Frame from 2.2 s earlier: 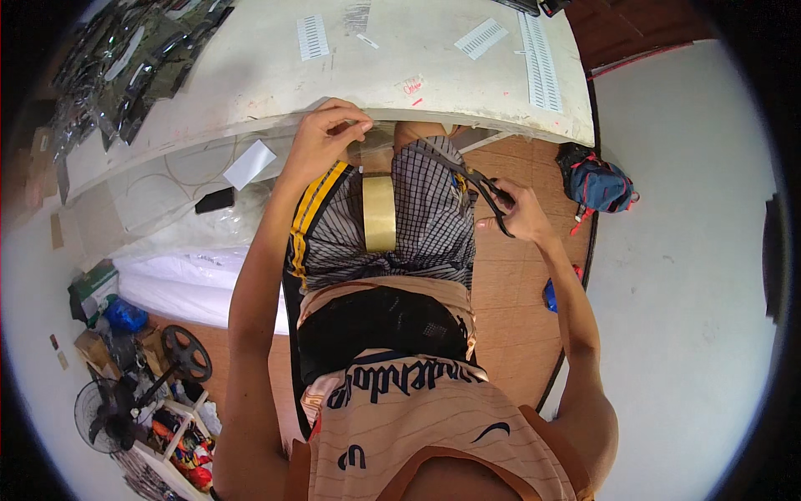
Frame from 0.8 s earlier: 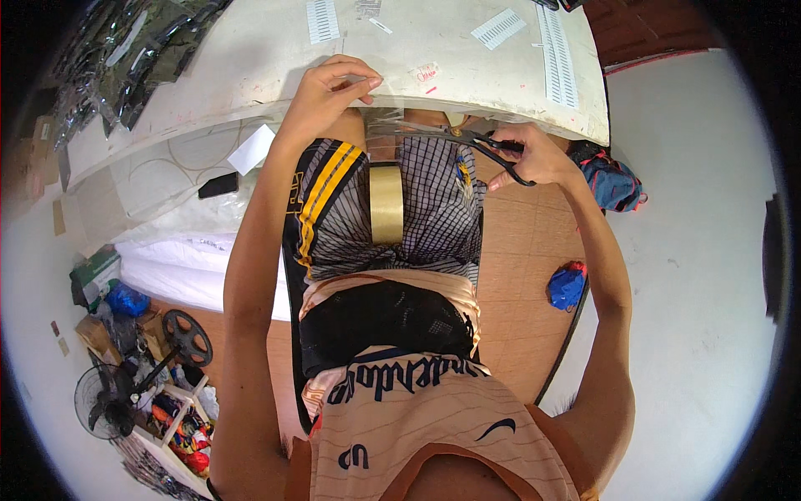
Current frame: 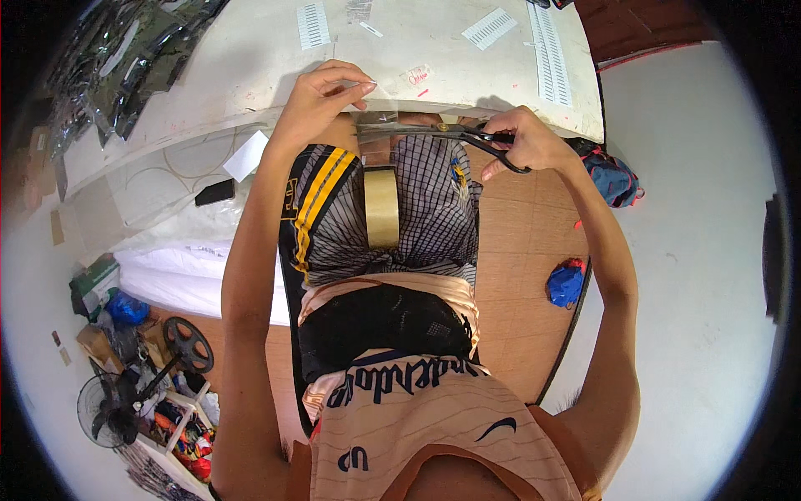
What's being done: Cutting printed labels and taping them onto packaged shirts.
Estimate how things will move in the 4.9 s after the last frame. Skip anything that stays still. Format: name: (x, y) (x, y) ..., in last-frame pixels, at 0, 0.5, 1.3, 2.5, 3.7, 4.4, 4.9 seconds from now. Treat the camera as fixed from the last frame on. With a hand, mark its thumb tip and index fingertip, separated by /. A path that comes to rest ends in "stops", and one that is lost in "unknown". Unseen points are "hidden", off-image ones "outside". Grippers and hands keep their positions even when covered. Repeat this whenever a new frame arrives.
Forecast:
large black-handled scissors: (456, 132) (464, 113) (454, 124) (477, 107) (480, 102) (433, 42) (425, 33)
piece of clear tape: (379, 104) (388, 79) (318, 50) (367, 37) (360, 17) outside outside
small white printed label: (370, 29) (370, 29) (370, 29) (373, 38) (362, 20) outside outside
left hand: (365, 89)/(373, 83) (362, 70)/(370, 64) (300, 34)/(304, 24) (364, 30)/(374, 22) (360, 5)/(359, 8) outside outside
right hand: (487, 180)/(492, 146) (491, 166)/(510, 143) (493, 157)/(502, 130) (496, 145)/(513, 121) (497, 143)/(514, 117) (457, 57)/(464, 34) outside

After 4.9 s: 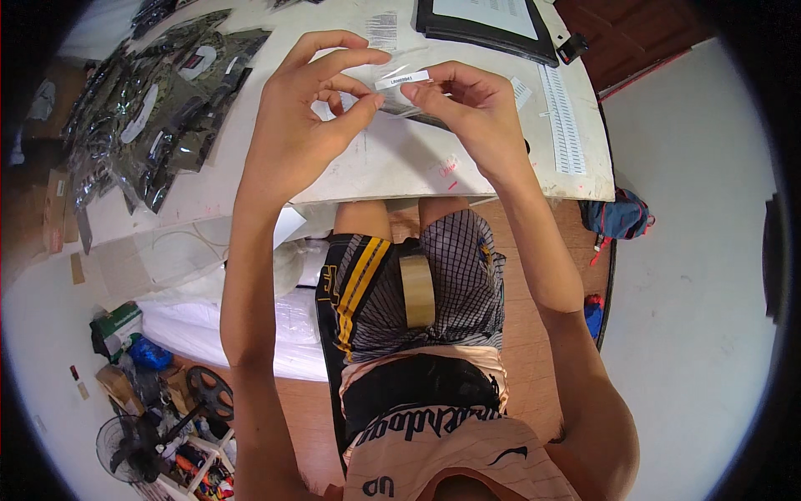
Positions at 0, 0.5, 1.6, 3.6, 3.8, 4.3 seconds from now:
piece of clear tape: (399, 80) (371, 81) (296, 56) (286, 155) (286, 151) (288, 148)
small white printed label: (403, 79) (371, 76) (293, 50) (284, 154) (285, 150) (287, 147)
packaged olive camouflage shirt: hidden hidden outside (302, 125) stops
left hand: (371, 103)/(384, 59) (347, 91)/(348, 56) (293, 66)/(284, 52) (285, 161)/(282, 140) (285, 158)/(281, 135) (285, 153)/(267, 110)
right hand: (407, 94)/(409, 80) (395, 94)/(389, 84) outside (349, 185)/(338, 164) stops

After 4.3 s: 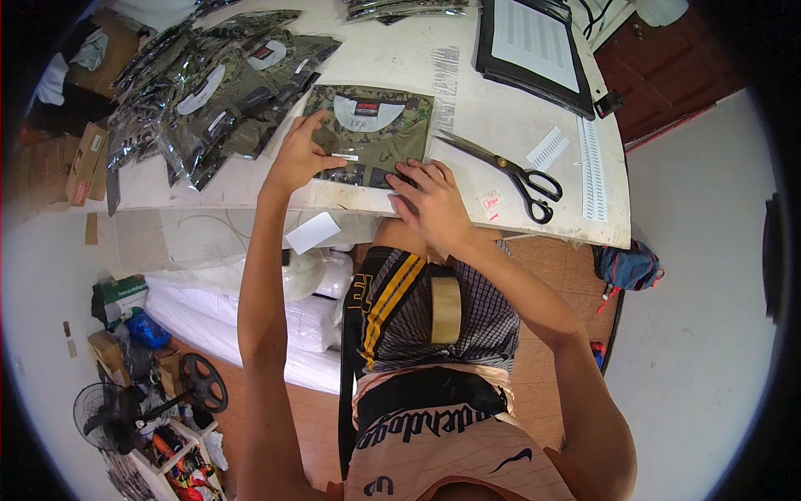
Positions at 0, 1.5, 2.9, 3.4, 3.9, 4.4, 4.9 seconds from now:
large black-handled scissors: (507, 165) (507, 165) (507, 165) (503, 164) (490, 269) (499, 283) (500, 286)
strip of printed labels: hidden (352, 179) (394, 217) (390, 200) (387, 186) (421, 194) (426, 204)
packaged olive camouflage shirt: (367, 134) (357, 129) (201, 114) stops
left hand: (342, 162)/(331, 117) (337, 184)/(353, 183) (402, 224)/(409, 225) (414, 209)/(408, 199) (435, 207)/(426, 189) (478, 221)/(474, 205) (483, 231)/(477, 216)
right hand: (399, 199)/(394, 179) (379, 171)/(364, 147) (455, 238)/(448, 223) (535, 207)/(530, 181) (490, 343)/(480, 316) (489, 379)/(483, 334) (474, 381)/(487, 342)

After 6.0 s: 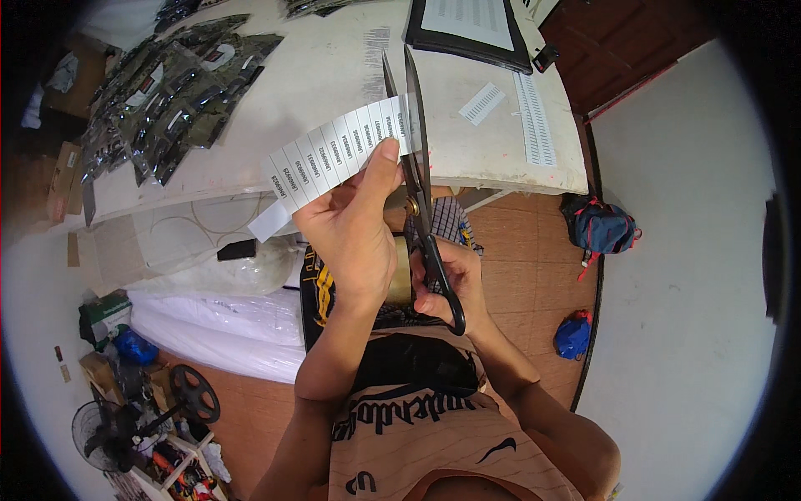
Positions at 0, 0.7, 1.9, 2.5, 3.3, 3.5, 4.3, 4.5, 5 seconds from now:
large black-handled scissors: (419, 210) (423, 211) (424, 205) (423, 203) (429, 229) (471, 227) (523, 224) (524, 215) (505, 146)
strip of printed labels: (338, 153) (338, 150) (339, 143) (350, 143) (335, 127) (383, 109) (483, 123) stops
left hand: (380, 152)/(370, 138) (380, 154)/(374, 139) (369, 146)/(372, 130) (376, 145)/(374, 126) (346, 134)/(347, 126) (396, 118)/(394, 115) (469, 115)/(465, 131) (456, 112)/(459, 124) (395, 112)/(394, 99)
right hand: (404, 310)/(425, 281) (399, 305)/(427, 285) (399, 296)/(429, 283) (402, 290)/(430, 283) (431, 309)/(443, 301) (457, 292)/(463, 292) (496, 270)/(494, 279) (495, 253)/(493, 267) (479, 185)/(499, 197)

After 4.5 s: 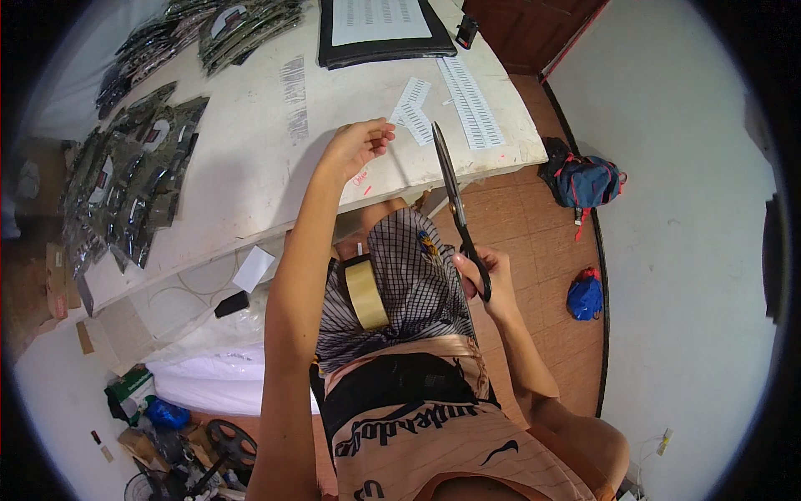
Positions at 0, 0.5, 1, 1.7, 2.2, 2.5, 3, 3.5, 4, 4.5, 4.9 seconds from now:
large black-handled scissors: (459, 219) (421, 151) (385, 120) (328, 131) stops
small white printed label: hidden (325, 144) (284, 140) (277, 126) (271, 104) (253, 102) (211, 148) (219, 182) (212, 199) (205, 208) (197, 220)
packaged olive camouflage shirt: hidden hidden hidden (220, 26) (231, 23) (233, 19) (275, 159) (274, 167) (274, 169) (261, 165) (261, 166)
left hand: (385, 121)/(393, 132) (325, 141)/(323, 128) (295, 148)/(280, 133) (280, 128)/(282, 126) (274, 106)/(278, 106) (259, 106)/(264, 104) (217, 156)/(221, 154) (223, 186)/(225, 182) (216, 201)/(219, 197) (209, 208)/(210, 204) (200, 218)/(206, 213)
right hand: (454, 257)/(459, 270) (425, 190)/(451, 194) (398, 154)/(417, 154) (307, 90)/(313, 79) (242, 18)/(249, 26) (250, 14)/(253, 18) (268, 117)/(267, 111) (274, 121)/(280, 122) (255, 120)/(264, 122) (240, 118)/(246, 123) (243, 131)/(254, 130)

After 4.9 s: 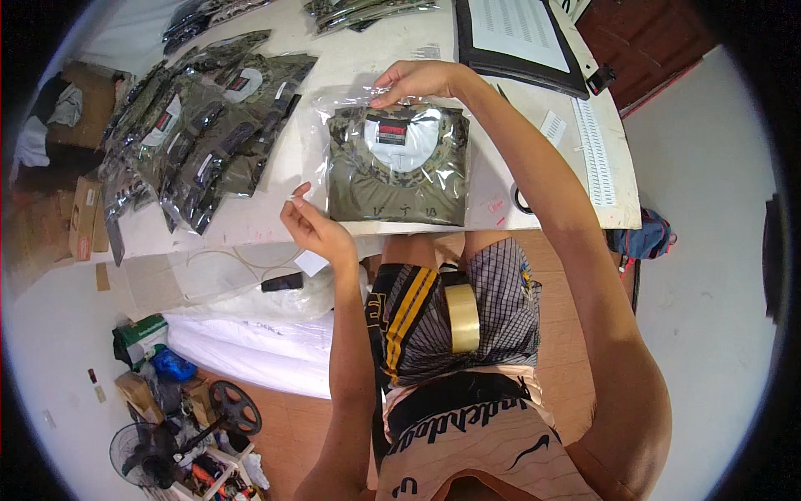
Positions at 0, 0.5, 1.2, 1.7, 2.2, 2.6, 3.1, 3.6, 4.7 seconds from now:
small white printed label: (292, 198) (296, 182) (261, 190) (280, 161) (299, 128) (290, 118) (284, 122) (277, 124) (343, 103)
packaged olive camouflage shirt: (397, 162) (409, 154) (344, 52) (389, 121) (395, 122) (398, 122) stops
left hand: (298, 197)/(303, 192) (301, 187)/(305, 183) (268, 191)/(275, 184) (284, 167)/(288, 164) (297, 127)/(300, 125) (299, 122)/(302, 122) (293, 122)/(289, 125) (286, 125)/(285, 126) (345, 111)/(346, 110)
right hand: (370, 110)/(376, 111) (394, 96)/(409, 95) (383, 66)/(385, 56) (413, 111)/(422, 83) (418, 81)/(422, 65) (411, 78)/(409, 70) (408, 75)/(407, 74) (410, 77)/(410, 71) (380, 89)/(390, 76)

